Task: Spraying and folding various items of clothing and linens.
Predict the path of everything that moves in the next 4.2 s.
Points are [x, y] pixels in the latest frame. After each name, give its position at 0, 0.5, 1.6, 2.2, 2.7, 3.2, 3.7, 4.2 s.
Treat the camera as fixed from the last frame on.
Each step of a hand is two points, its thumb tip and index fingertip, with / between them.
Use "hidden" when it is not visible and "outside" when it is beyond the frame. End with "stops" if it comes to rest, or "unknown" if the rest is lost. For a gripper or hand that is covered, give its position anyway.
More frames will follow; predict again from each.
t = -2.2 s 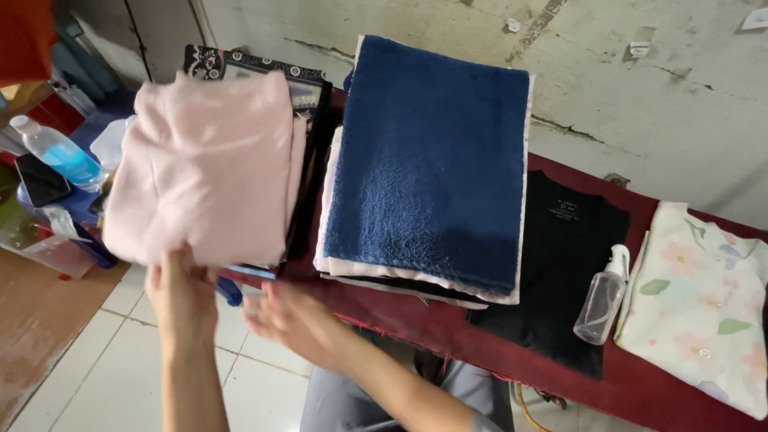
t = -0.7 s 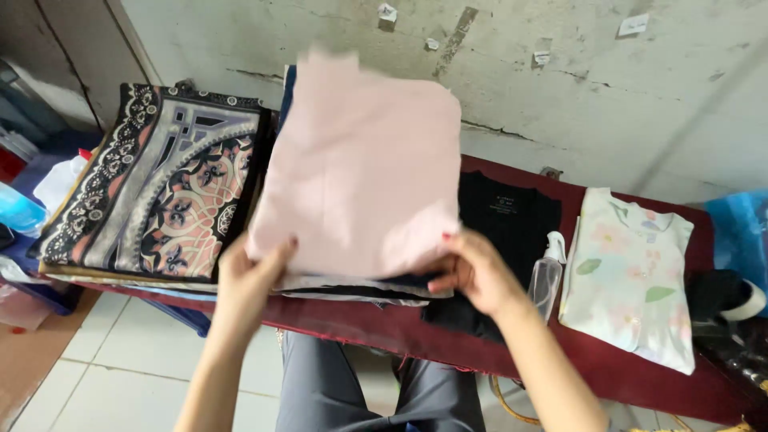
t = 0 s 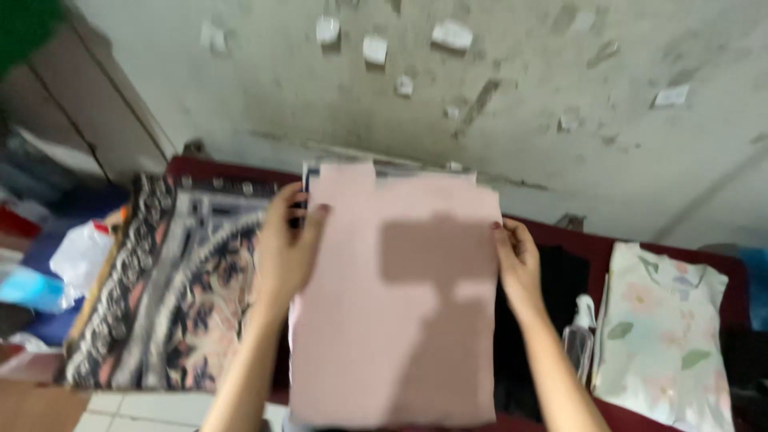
folded pink cloth: [394, 298] [388, 260] [388, 260] [388, 260] [388, 260] [378, 256] [380, 266] [380, 269]
clear spray bottle with white trigger: [577, 344] [577, 344] [555, 317] [514, 329] [437, 266] [486, 311] [499, 284] [463, 239]
left hand: [317, 211]/[297, 188] [310, 172]/[278, 146] [585, 398]/[538, 314] [493, 417]/[478, 375] [293, 274]/[306, 256] [308, 169]/[294, 164] [383, 284]/[391, 261] [398, 332]/[415, 305]
right hand: [498, 229]/[492, 226] [507, 206]/[512, 193] [573, 342]/[582, 290] [523, 295]/[508, 260] [418, 250]/[411, 249] [464, 272]/[452, 270] [481, 241]/[461, 241] [441, 200]/[433, 207]

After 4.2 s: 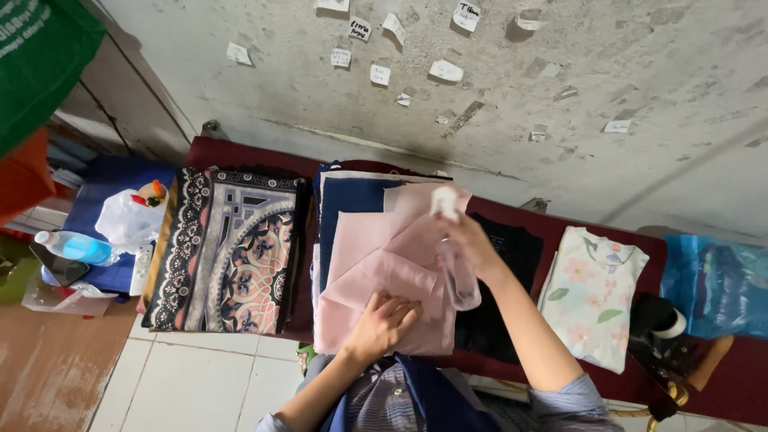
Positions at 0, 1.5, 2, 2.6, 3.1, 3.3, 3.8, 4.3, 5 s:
folded pink cloth: [389, 271] [386, 260] [393, 259] [398, 262] [401, 264] [402, 262] [396, 265] [386, 261] [389, 258]
clear spray bottle with white trigger: [455, 254] [507, 321] [494, 318] [482, 286] [479, 290] [478, 292] [473, 298] stops
left hand: [404, 325]/[417, 305] [385, 217]/[376, 203] [384, 225]/[379, 207] [448, 243]/[445, 218] [345, 251]/[323, 238] [346, 252]/[344, 240] [362, 241]/[343, 234] [339, 217]/[323, 201] [324, 222]/[305, 204]
right hand: [440, 225]/[432, 226] [488, 290]/[472, 290] [467, 289]/[457, 291] [463, 253]/[472, 246] [458, 246]/[462, 250] [459, 243]/[455, 247] [449, 234]/[448, 225] [446, 219]/[441, 208] [467, 235]/[471, 223]

